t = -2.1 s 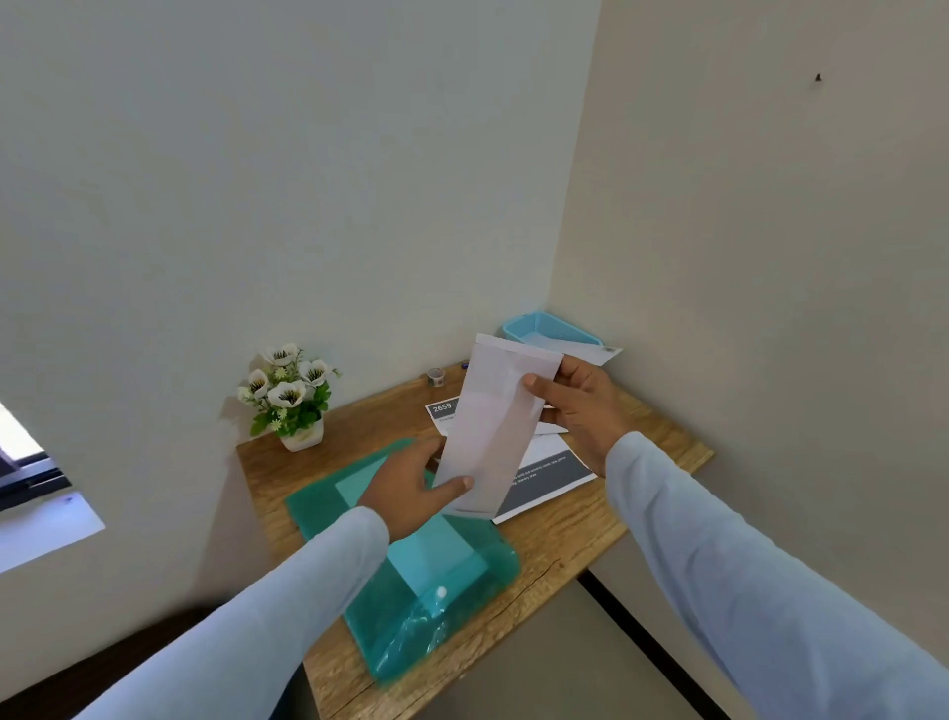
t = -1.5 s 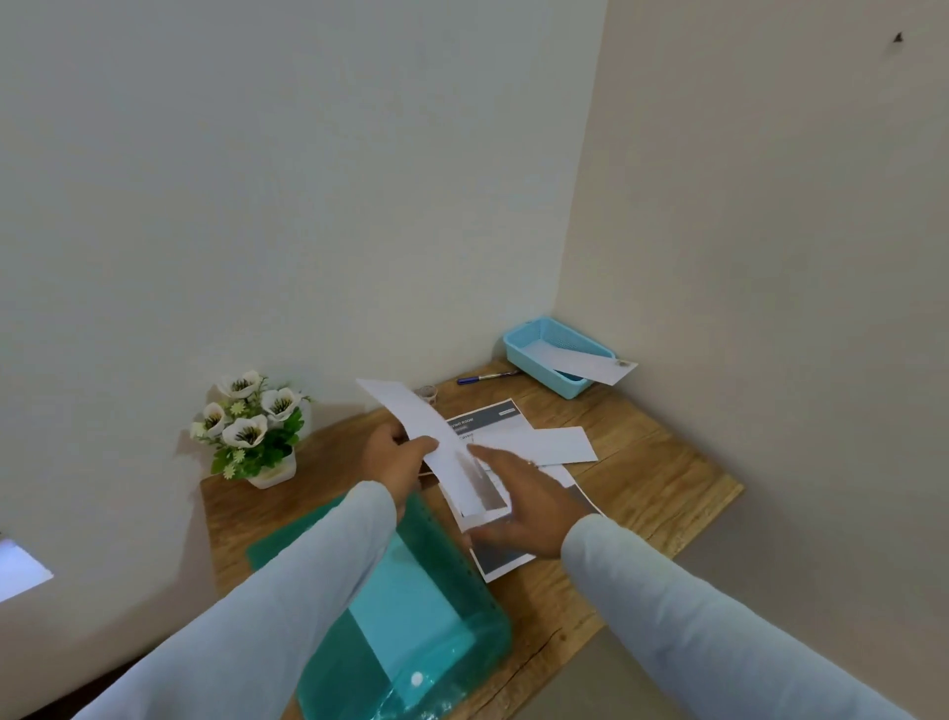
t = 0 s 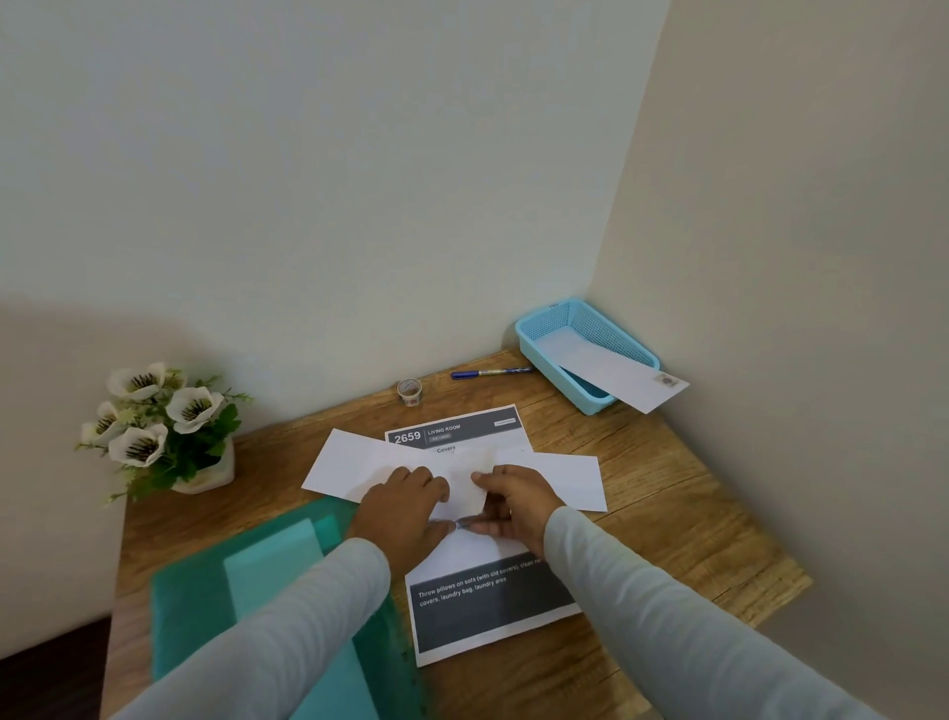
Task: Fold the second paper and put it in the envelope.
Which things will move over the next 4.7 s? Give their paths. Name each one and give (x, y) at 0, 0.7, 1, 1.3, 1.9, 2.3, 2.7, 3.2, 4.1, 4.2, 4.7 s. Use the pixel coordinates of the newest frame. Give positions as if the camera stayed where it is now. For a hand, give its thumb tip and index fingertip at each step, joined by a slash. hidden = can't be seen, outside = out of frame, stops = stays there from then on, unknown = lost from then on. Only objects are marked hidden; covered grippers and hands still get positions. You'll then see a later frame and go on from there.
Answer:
folded white paper: (558, 480) (558, 480) (558, 480) (536, 481) (542, 504) (558, 493) (550, 512) (541, 528) (517, 516) (511, 512) (502, 501)
left hand: (459, 511)/(450, 488) (488, 509)/(475, 475) (475, 491)/(461, 485) (470, 492)/(463, 489) (471, 494)/(465, 496) (462, 482)/(469, 473) (461, 485)/(473, 479) (461, 486)/(474, 480) (467, 490)/(466, 472) (470, 493)/(470, 474) (475, 491)/(476, 469)
right hand: (472, 477)/(471, 485) (477, 480)/(487, 486) (484, 471)/(470, 489) (498, 485)/(503, 441) (526, 473)/(524, 452) (559, 446)/(558, 429) (546, 463)/(534, 437) (528, 477)/(512, 457) (546, 516)/(533, 478) (539, 506)/(529, 467) (513, 490)/(512, 443)

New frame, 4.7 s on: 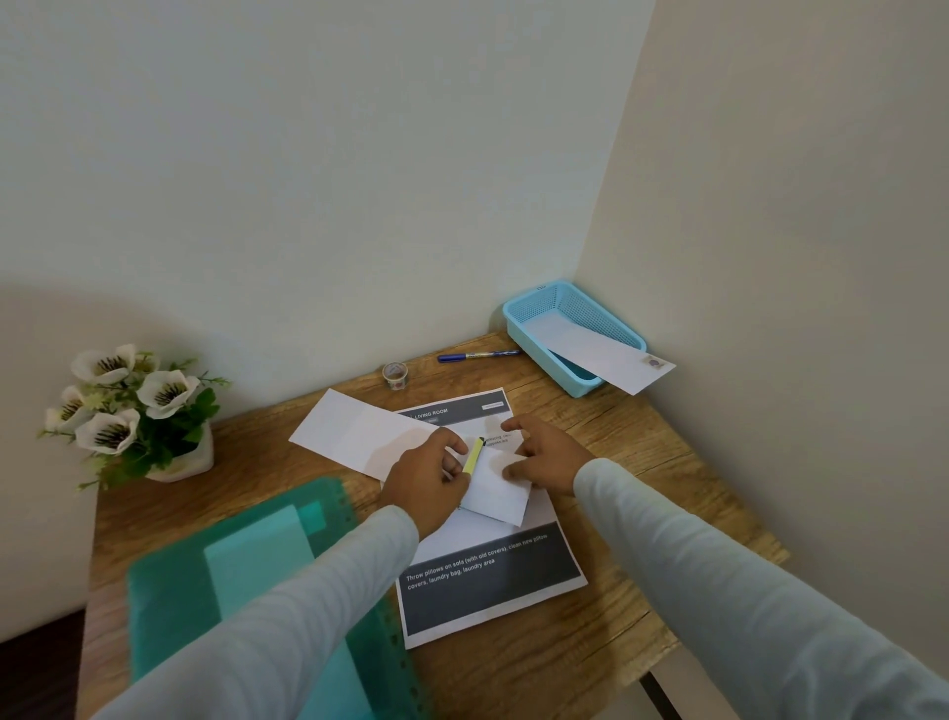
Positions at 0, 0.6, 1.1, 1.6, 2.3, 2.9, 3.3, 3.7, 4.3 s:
white envelope: (385, 441) (387, 449) (389, 448) (386, 448) (390, 448) (394, 429) (429, 384) (469, 330) (485, 401)
folded white paper: (491, 484) (494, 468) (494, 466) (490, 464) (488, 457) (497, 419) (463, 307) hidden hidden
left hand: (465, 474)/(466, 453) (475, 471)/(475, 448) (478, 462)/(479, 438) (474, 463)/(475, 438) (477, 455)/(478, 431) (465, 419)/(466, 396) (424, 321)/(427, 320) (430, 278)/(432, 274) (450, 332)/(448, 322)
right hand: (503, 473)/(502, 427) (490, 470)/(490, 437) (491, 462)/(494, 442) (490, 466)/(487, 460) (489, 459)/(483, 458) (494, 422)/(488, 421) (482, 305)/(477, 311) (501, 311)/(494, 296) (504, 343)/(508, 332)

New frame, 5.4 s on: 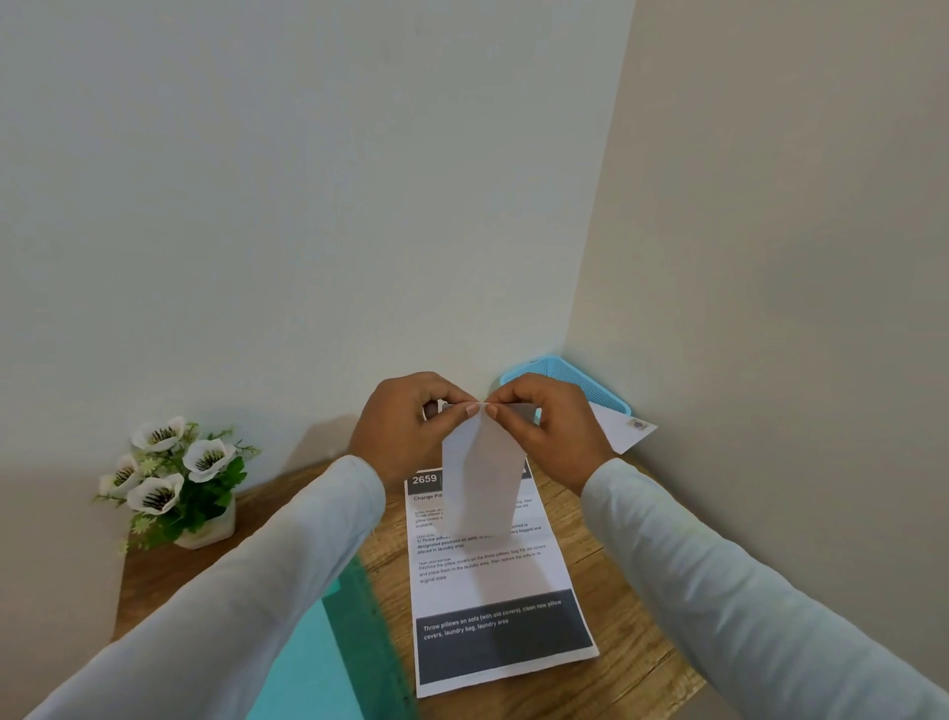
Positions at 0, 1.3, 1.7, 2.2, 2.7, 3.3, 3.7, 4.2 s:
white envelope: (483, 469) (506, 472) (489, 545) (480, 572) (480, 575) (477, 590) (479, 592) (491, 581)
left hand: (472, 402)/(473, 405) (427, 404)/(425, 404) (404, 486)/(399, 492) (406, 515)/(400, 524) (405, 536)/(418, 505) (396, 551)/(407, 525) (395, 544)/(406, 522) (415, 528)/(424, 502)
right hand: (490, 401)/(490, 403) (518, 431)/(518, 418) (507, 488)/(501, 476) (465, 557)/(459, 522) (466, 556)/(458, 520) (440, 542)/(422, 502) (432, 547)/(420, 503) (450, 534)/(434, 486)

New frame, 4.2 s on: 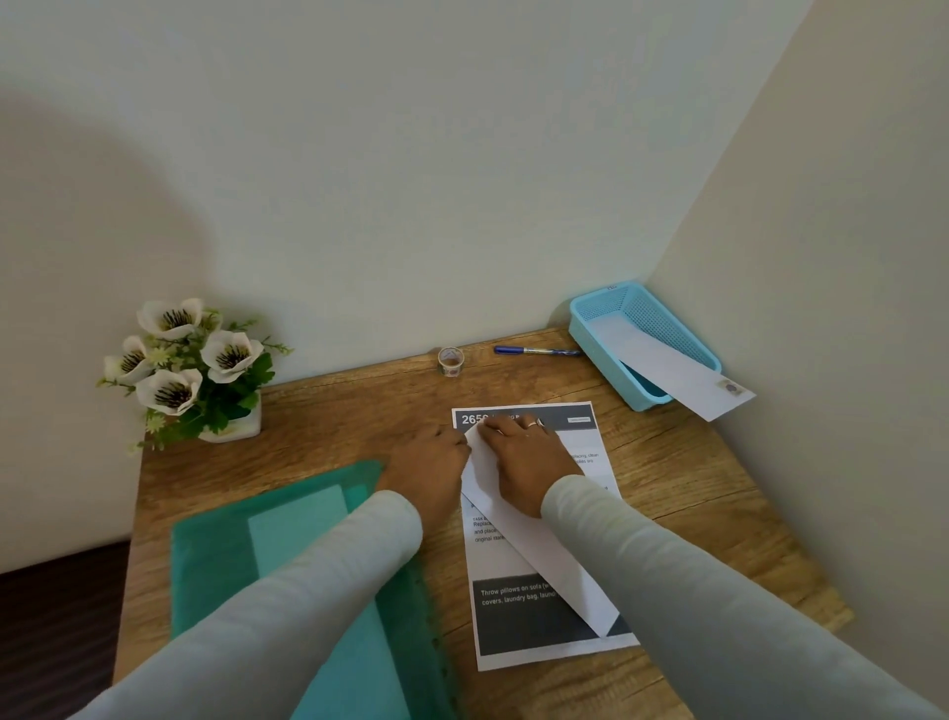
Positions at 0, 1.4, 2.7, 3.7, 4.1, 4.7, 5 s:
white envelope: (534, 531) (521, 533) (474, 470) (464, 474) stops
small roll of stamps: (451, 361) (451, 361) (451, 361) (448, 362) (453, 369) (494, 430) (492, 444)
left hand: (458, 462)/(470, 434) (437, 481)/(449, 456) (391, 465)/(399, 460) (431, 363)/(445, 349) (455, 369)/(459, 362) (515, 438)/(501, 453) (514, 467)/(516, 456)
right hand: (494, 473)/(482, 417) (472, 493)/(493, 428) (544, 469)/(537, 439) (539, 484)/(537, 451) (540, 485)/(538, 451) (515, 458)/(521, 435) (527, 460)/(532, 443)

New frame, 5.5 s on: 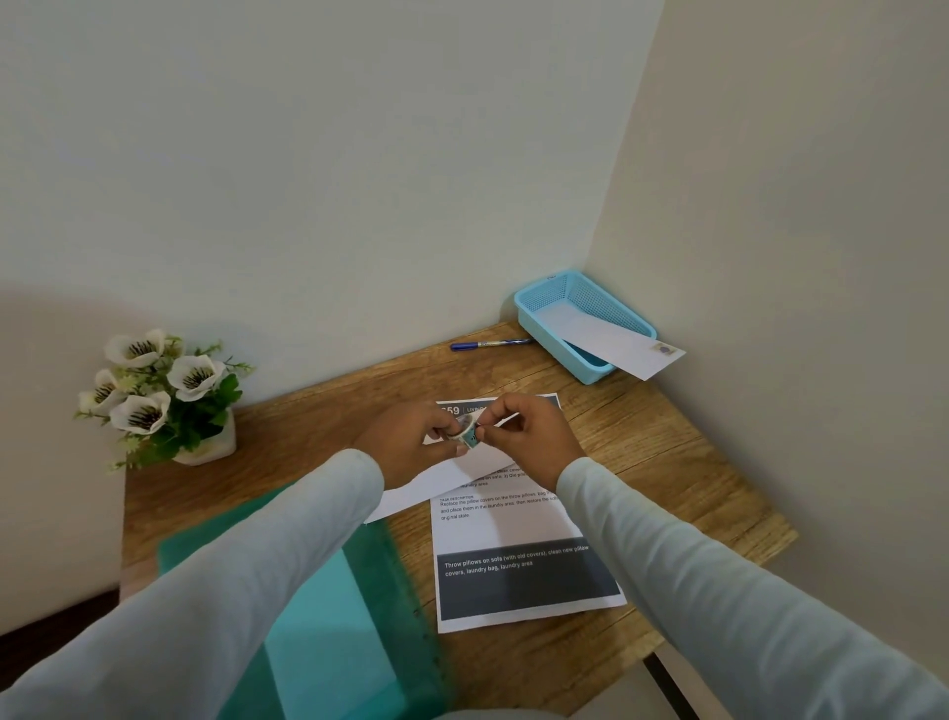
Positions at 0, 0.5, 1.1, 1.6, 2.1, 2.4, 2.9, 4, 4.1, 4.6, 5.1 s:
small roll of stamps: (451, 430) (436, 404) (398, 363) stops
teal postage stamp: (470, 435) (481, 424) (518, 425) (506, 414) stops
left hand: (465, 444)/(467, 435) (437, 406)/(433, 406) (396, 360)/(396, 351) (486, 427)/(486, 407) stops
right hand: (480, 432)/(481, 427) (492, 417)/(495, 422) (526, 421)/(531, 425) (516, 408)/(516, 412) (513, 403)/(514, 408) (511, 404)/(512, 409) (511, 405)/(512, 409) (509, 397)/(529, 402) (508, 394)/(528, 404) (506, 396)/(527, 406) (497, 406)/(523, 411)

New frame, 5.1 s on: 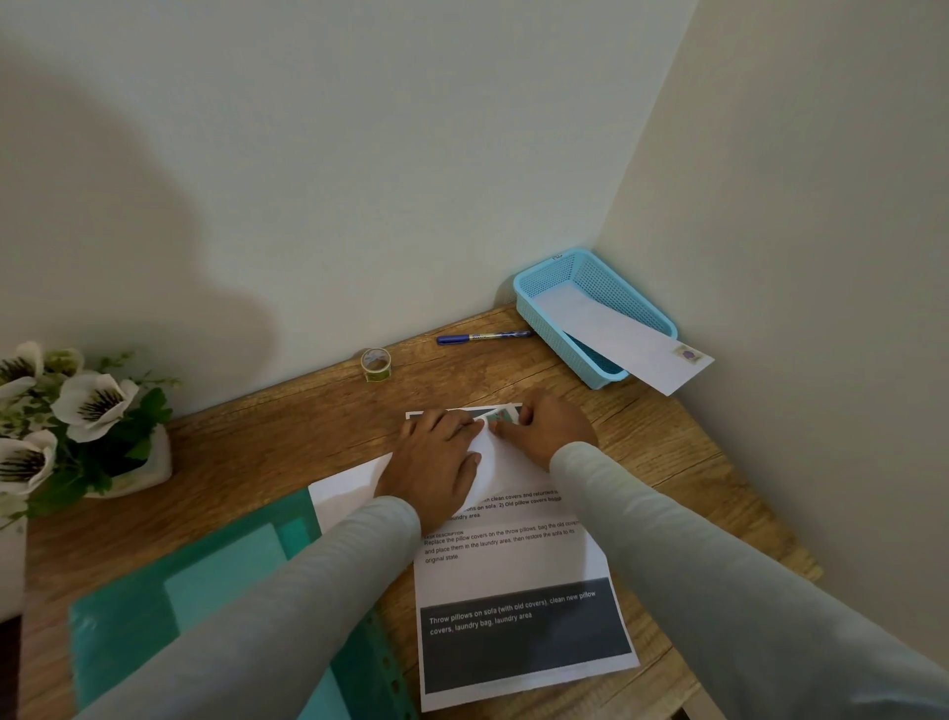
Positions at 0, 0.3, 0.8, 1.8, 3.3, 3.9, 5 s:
white envelope: (424, 481) (424, 481) (425, 481) (424, 482) (443, 488) (524, 451) (672, 360)
teal postage stamp: (500, 420) (499, 420) (498, 421) (500, 419) (498, 423) (612, 398) (752, 379)
left hand: (478, 447)/(479, 416) (480, 448)/(479, 416) (480, 448)/(479, 416) (479, 450)/(478, 422) (447, 456)/(437, 427) (454, 421)/(453, 383) (562, 359)/(552, 349)
right hand: (493, 417)/(523, 422) (488, 413)/(519, 415) (493, 407)/(520, 415) (492, 416)/(519, 417) (510, 446)/(523, 413) (630, 409)/(630, 413) (748, 403)/(747, 403)

